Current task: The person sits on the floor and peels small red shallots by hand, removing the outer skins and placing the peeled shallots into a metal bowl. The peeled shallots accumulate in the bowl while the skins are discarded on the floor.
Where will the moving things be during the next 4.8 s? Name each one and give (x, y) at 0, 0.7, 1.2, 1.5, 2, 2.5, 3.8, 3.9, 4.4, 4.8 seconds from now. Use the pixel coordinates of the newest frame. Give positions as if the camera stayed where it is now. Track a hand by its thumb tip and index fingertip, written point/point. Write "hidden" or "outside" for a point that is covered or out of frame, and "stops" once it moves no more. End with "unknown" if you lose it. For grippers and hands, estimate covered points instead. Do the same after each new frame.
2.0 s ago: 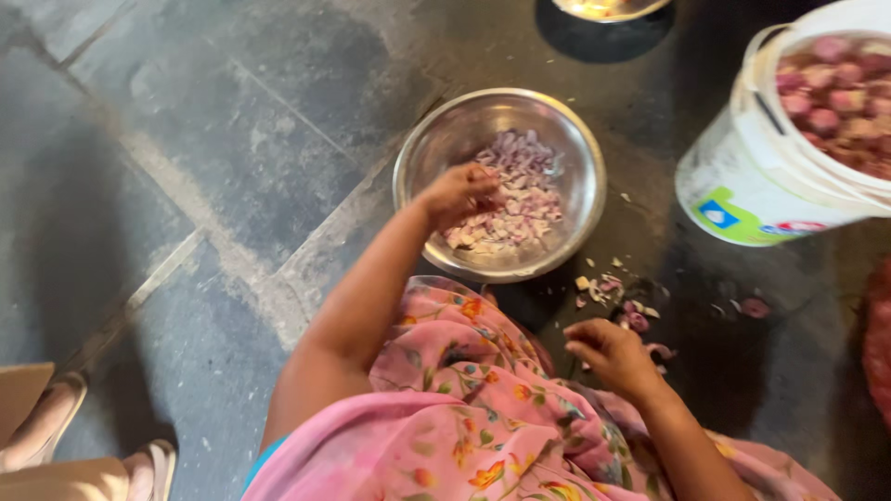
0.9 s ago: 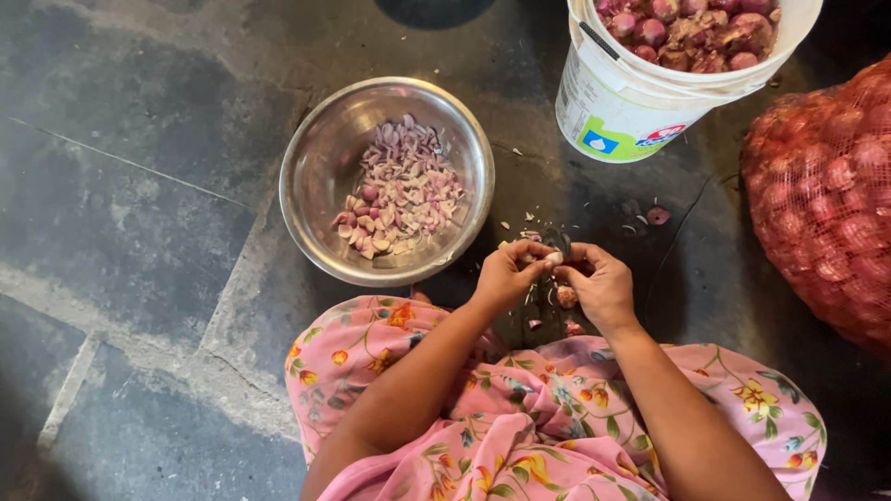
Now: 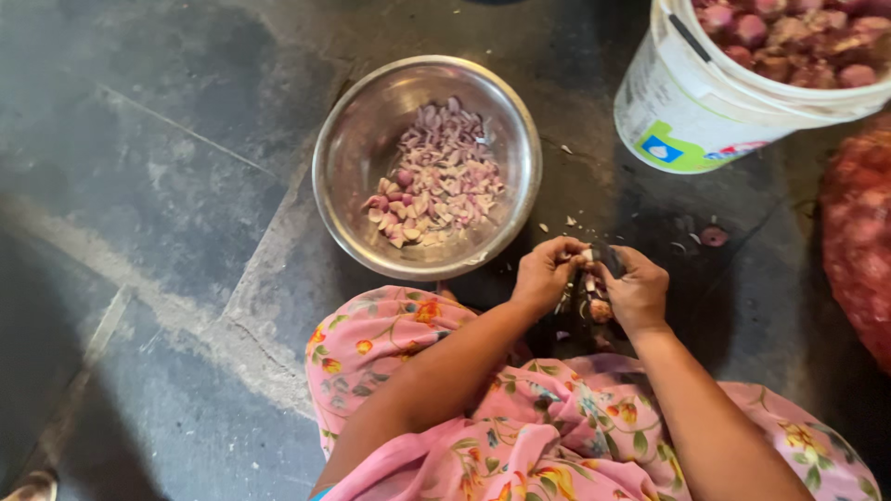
handful of peeled shallot pieces: (586, 257) (595, 269) (590, 257) (592, 250) (595, 261) (581, 255) (585, 254) (585, 252) (608, 280) (590, 280)
left hand: (577, 259)/(580, 248) (587, 274)/(589, 261) (582, 259)/(583, 251) (583, 251)/(585, 246) (592, 264)/(590, 253) (579, 255)/(576, 254) (583, 256)/(580, 251) (581, 254)/(579, 249) (588, 277)/(594, 270) (573, 278)/(583, 265)
right hand: (597, 263)/(601, 251) (596, 278)/(598, 263) (595, 263)/(599, 252) (593, 258)/(595, 255) (612, 265)/(604, 260) (589, 259)/(589, 256) (596, 258)/(597, 252) (592, 253)/(592, 250) (620, 251)/(607, 270) (589, 290)/(588, 276)

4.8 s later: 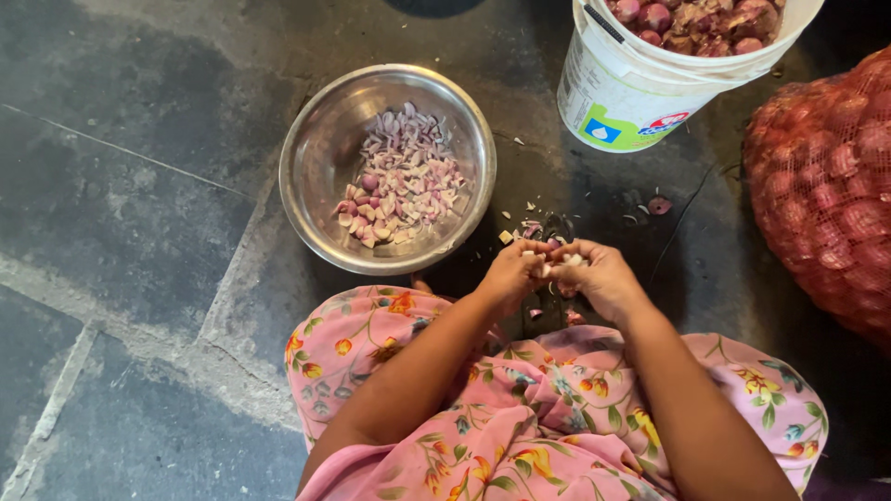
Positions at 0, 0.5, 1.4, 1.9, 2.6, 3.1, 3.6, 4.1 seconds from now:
handful of peeled shallot pieces: (557, 262) (558, 263) (567, 241) (571, 220) (574, 240) (559, 251) (563, 248) (557, 242)
left hand: (541, 263)/(549, 250) (538, 246)/(542, 247) (565, 241)/(562, 230) (573, 220)/(567, 215) (570, 242)/(569, 231) (553, 249)/(556, 242) (557, 244)/(559, 242) (552, 243)/(552, 237)
right hand: (556, 270)/(554, 257) (546, 275)/(547, 265) (572, 244)/(571, 233) (570, 219)/(568, 221) (587, 244)/(585, 236) (559, 254)/(566, 252) (570, 250)/(567, 244) (565, 239)/(569, 236)

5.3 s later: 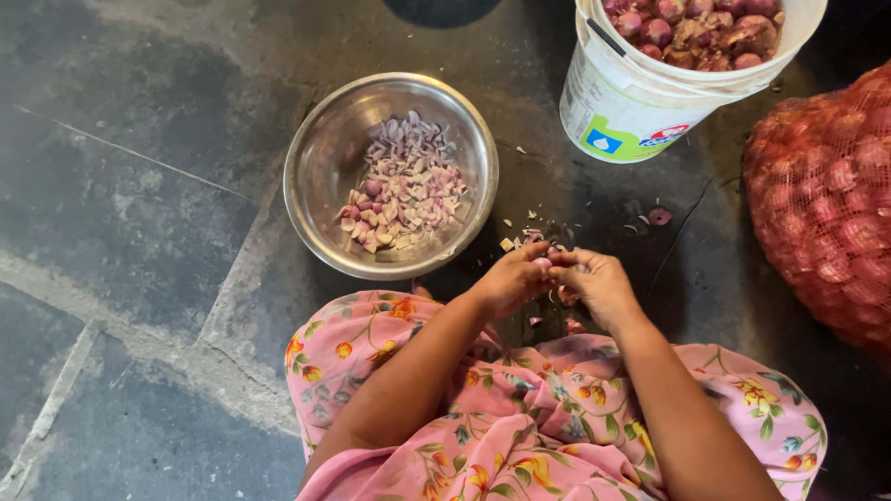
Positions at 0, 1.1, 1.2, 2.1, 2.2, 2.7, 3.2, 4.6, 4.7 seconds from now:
handful of peeled shallot pieces: (546, 263) (556, 253) (559, 254) (537, 240) (552, 240) (555, 242) (551, 255) (556, 261) (556, 260)
left hand: (542, 265)/(552, 245) (550, 257)/(549, 248) (551, 256)/(552, 248) (534, 239)/(533, 236) (539, 236)/(540, 233) (550, 241)/(550, 237) (550, 258)/(540, 261) (539, 259)/(544, 248) (544, 259)/(548, 250)
right hand: (557, 270)/(552, 261) (562, 259)/(561, 260) (567, 257)/(566, 257) (560, 238)/(558, 238) (573, 232)/(568, 232) (556, 241)/(559, 243) (556, 249)/(551, 259) (573, 249)/(574, 253) (570, 252)/(572, 254)

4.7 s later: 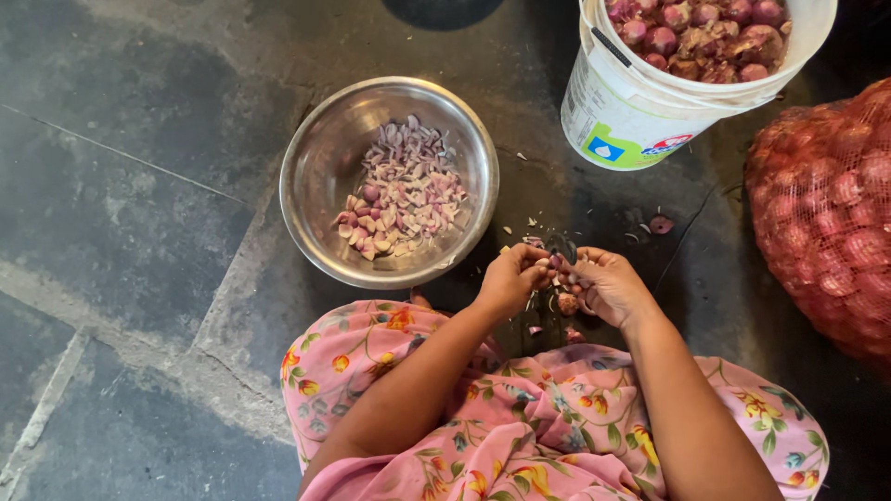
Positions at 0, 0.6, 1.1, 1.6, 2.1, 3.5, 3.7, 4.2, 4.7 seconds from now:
large steel bowl: (388, 184) (388, 184) (388, 184) (388, 184) (388, 184) (388, 184) (388, 184) (390, 186) (337, 155)
handful of peeled shallot pieces: (555, 267) (570, 255) (571, 256) (564, 251) (543, 303) hidden hidden hidden hidden
left hand: (544, 266)/(548, 256) (566, 255)/(564, 250) (563, 256)/(562, 250) (557, 247)/(554, 244) (532, 321)/(518, 305) (402, 250)/(381, 207) (393, 233)/(382, 202) (451, 250)/(434, 219) (338, 209)/(330, 206)
right hand: (570, 260)/(572, 261) (574, 258)/(574, 249) (574, 259)/(576, 255) (571, 253)/(573, 247) (538, 301)/(531, 302) (530, 345)/(522, 324) (528, 352)/(521, 332) (526, 339)/(529, 335) (563, 309)/(564, 299)

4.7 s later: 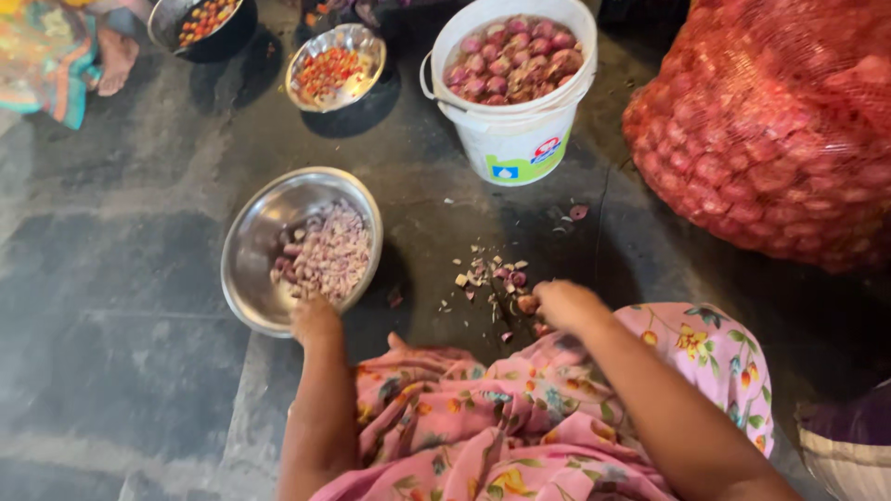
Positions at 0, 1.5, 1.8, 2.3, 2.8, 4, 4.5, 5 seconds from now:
white plastic bucket of shallots: (512, 92) (537, 78) (528, 92) (533, 98) stops
handful of unpeeled red shallots: hidden hidden hidden hidden hidden hidden (583, 102) (559, 95)
left hand: (324, 298)/(316, 297) (484, 306)/(463, 295) (485, 301)/(465, 289) (501, 325)/(489, 304) (499, 324)/(487, 306) (507, 296)/(495, 290) (507, 299)/(494, 289) (512, 293)/(501, 290)
right hand: (538, 313)/(536, 304) (509, 132)/(528, 105) (529, 151)/(535, 123) (518, 106)/(515, 86) (538, 156)/(547, 146) (532, 123)/(553, 138) (545, 111)/(544, 123) (549, 116)/(549, 107)

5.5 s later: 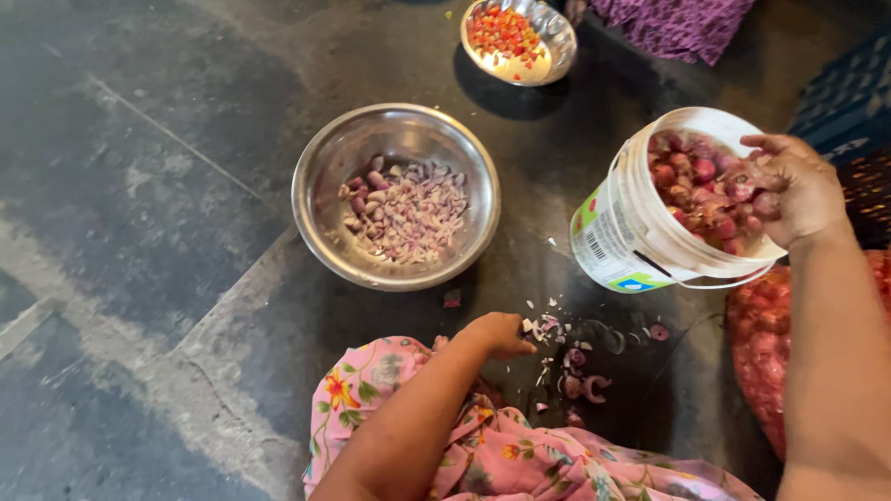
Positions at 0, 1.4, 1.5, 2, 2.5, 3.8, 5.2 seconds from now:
handful of unpeeled red shallots: (759, 192) (644, 168) (538, 203) (415, 247) (425, 287) (417, 277) (417, 277)
left hand: (532, 352)/(515, 333) (559, 358)/(545, 338) (563, 361)/(549, 340) (579, 381)/(563, 362) (578, 376)/(561, 361) (546, 342)/(546, 326) (553, 345)/(556, 325)
right hand: (765, 172)/(752, 145) (628, 173)/(617, 147) (528, 214)/(521, 189) (409, 273)/(405, 256) (429, 304)/(407, 277) (553, 351)/(558, 336) (554, 350)/(554, 337)

